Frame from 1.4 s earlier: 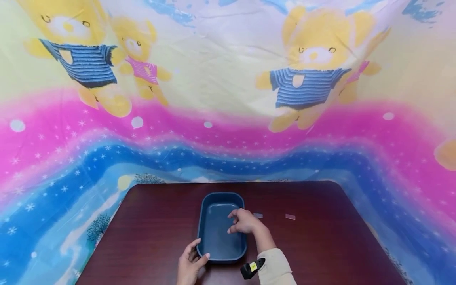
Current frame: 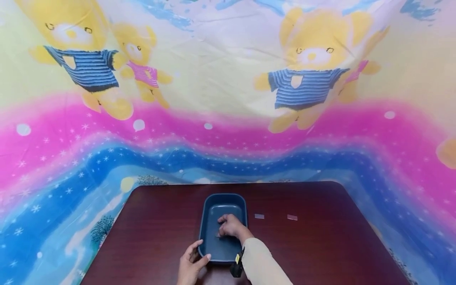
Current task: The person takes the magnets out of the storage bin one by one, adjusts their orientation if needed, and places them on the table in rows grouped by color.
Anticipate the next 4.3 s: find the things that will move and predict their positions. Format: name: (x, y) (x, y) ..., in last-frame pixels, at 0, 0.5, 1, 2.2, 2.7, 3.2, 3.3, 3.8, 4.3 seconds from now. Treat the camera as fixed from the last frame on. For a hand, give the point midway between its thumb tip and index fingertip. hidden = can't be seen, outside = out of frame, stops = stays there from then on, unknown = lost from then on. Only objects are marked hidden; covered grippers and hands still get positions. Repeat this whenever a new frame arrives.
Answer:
small round gray magnet: hidden (218, 237) (218, 236) (220, 230) (228, 231) (240, 232) (243, 232) (262, 237) (279, 238)
right hand: (221, 230) (219, 236) (219, 239) (221, 233) (230, 234) (242, 235) (246, 235) (265, 239) (282, 242)

